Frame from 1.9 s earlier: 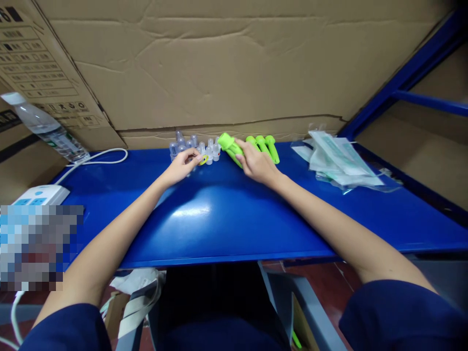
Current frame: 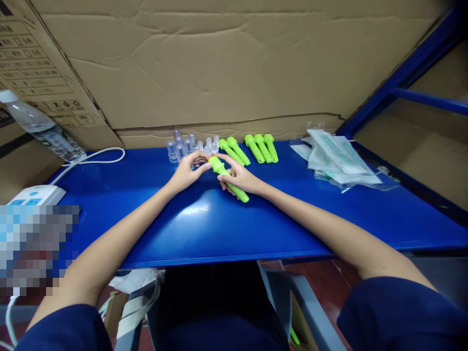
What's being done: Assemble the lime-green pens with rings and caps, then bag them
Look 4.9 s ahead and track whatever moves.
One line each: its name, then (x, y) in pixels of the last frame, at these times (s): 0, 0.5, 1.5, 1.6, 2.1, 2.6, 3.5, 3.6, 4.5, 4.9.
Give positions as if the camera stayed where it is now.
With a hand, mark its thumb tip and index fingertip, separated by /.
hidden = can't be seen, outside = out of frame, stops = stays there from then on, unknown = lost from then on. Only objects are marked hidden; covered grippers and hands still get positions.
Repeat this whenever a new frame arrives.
left hand: (214, 164)/(211, 161) (212, 163)/(209, 162) (212, 162)/(210, 165) (213, 161)/(211, 162) (219, 169)/(221, 150) (217, 168)/(220, 155) (216, 167)/(217, 154) (216, 166)/(216, 157) (217, 167)/(214, 163) (218, 167)/(215, 163)
right hand: (218, 179)/(211, 156) (217, 176)/(214, 156) (216, 172)/(218, 160) (216, 172)/(220, 160) (217, 171)/(220, 155) (216, 172)/(222, 160) (216, 169)/(221, 153) (218, 168)/(222, 154) (217, 171)/(224, 160) (216, 171)/(224, 162)

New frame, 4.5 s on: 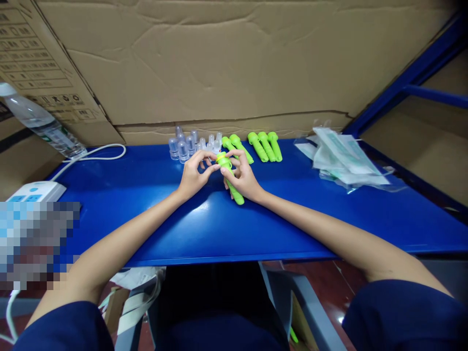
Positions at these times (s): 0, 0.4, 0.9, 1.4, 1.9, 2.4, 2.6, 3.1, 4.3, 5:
right hand: (219, 169)/(226, 158) (219, 169)/(227, 160) (219, 169)/(229, 160) (218, 170)/(227, 159) (219, 171)/(228, 161) (218, 171)/(229, 159) (217, 172)/(230, 160) (218, 167)/(218, 160) (217, 172)/(225, 156) (214, 180)/(224, 161)

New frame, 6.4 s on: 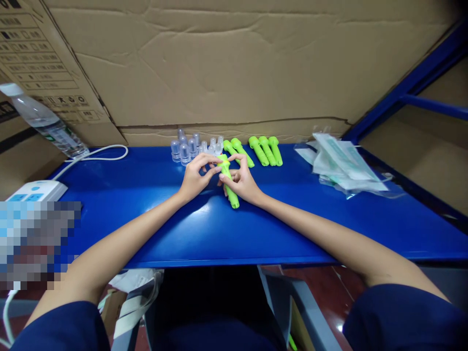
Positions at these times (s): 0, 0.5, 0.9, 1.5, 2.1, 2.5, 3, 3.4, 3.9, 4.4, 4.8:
left hand: (222, 168)/(223, 164) (216, 161)/(213, 154) (218, 162)/(221, 155) (218, 164)/(224, 153) (217, 166)/(224, 155) (220, 167)/(225, 156) (218, 165)/(224, 156) (214, 160)/(217, 157) (218, 163)/(215, 163) (222, 167)/(222, 163) (224, 168)/(224, 163)
right hand: (218, 178)/(229, 164) (222, 170)/(221, 161) (218, 176)/(221, 164) (222, 171)/(225, 165) (226, 167)/(226, 165) (222, 171)/(225, 165) (220, 172)/(225, 163) (220, 174)/(225, 162) (224, 172)/(227, 163) (223, 173)/(230, 163) (221, 176)/(230, 164)

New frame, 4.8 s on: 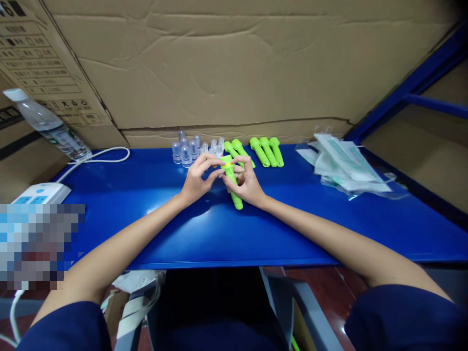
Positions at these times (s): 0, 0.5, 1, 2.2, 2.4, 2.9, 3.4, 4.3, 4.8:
left hand: (225, 171)/(224, 166) (224, 168)/(221, 165) (226, 171)/(219, 166) (226, 171)/(225, 165) (226, 171)/(225, 166) (225, 171)/(227, 167) (226, 170)/(226, 165) (229, 175)/(216, 172) (224, 170)/(218, 164)
right hand: (221, 178)/(231, 166) (222, 178)/(231, 164) (222, 178)/(231, 165) (224, 178)/(231, 165) (224, 178)/(230, 165) (224, 179)/(230, 165) (224, 178)/(229, 165) (222, 179)/(233, 165) (223, 177)/(223, 158)

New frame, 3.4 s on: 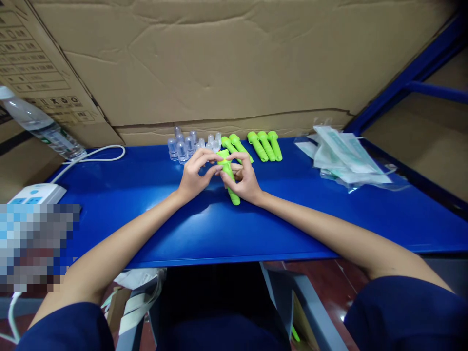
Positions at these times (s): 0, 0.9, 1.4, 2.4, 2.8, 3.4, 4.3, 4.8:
lime-green pen body: (230, 177) (228, 177) (228, 175) (241, 154) (290, 128) (290, 141) (284, 144) (284, 144)
small yellow ring: (225, 161) (224, 161) (223, 158) (239, 137) (293, 114) (291, 131) (282, 137) (282, 137)
lime-green pen body: (230, 147) (230, 147) (230, 147) (230, 147) (230, 147) (230, 147) (229, 153) (234, 160)
left hand: (222, 165)/(222, 161) (225, 171)/(213, 168) (220, 165)/(214, 160) (216, 162)/(216, 159) (213, 160)/(216, 161) (207, 156)/(210, 157) (210, 166)/(213, 145) (212, 167)/(213, 147)
right hand: (220, 174)/(226, 161) (219, 175)/(229, 160) (220, 173)/(220, 154) (231, 153)/(242, 137) (280, 134)/(292, 109) (282, 144)/(294, 128) (240, 155)/(234, 147) (237, 154)/(236, 159)

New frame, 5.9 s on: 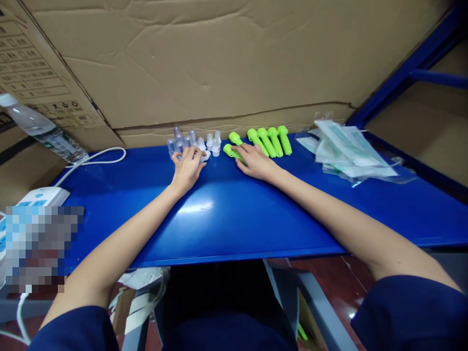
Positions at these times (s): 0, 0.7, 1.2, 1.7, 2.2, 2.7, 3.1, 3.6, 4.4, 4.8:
lime-green pen body: (237, 156) (231, 158) (231, 160) (230, 161) (225, 165) (224, 165) (226, 163) stops
clear plastic cap with white base: (204, 155) (203, 157) (203, 162) (202, 162) (206, 165) (205, 165) (206, 162) stops
left hand: (204, 163)/(205, 156) (198, 164)/(205, 155) (204, 169)/(206, 159) (205, 166)/(206, 162) (208, 167)/(212, 160) (213, 172)/(213, 159) (215, 170)/(212, 152) (209, 161)/(209, 158) stops
right hand: (236, 160)/(230, 149) (232, 163)/(229, 147) (231, 164)/(232, 159) (230, 165)/(231, 161) (227, 168)/(225, 162) (225, 169)/(223, 162) (227, 166)/(224, 160) (229, 163)/(227, 158) (229, 165)/(228, 159) (227, 168)/(227, 160)

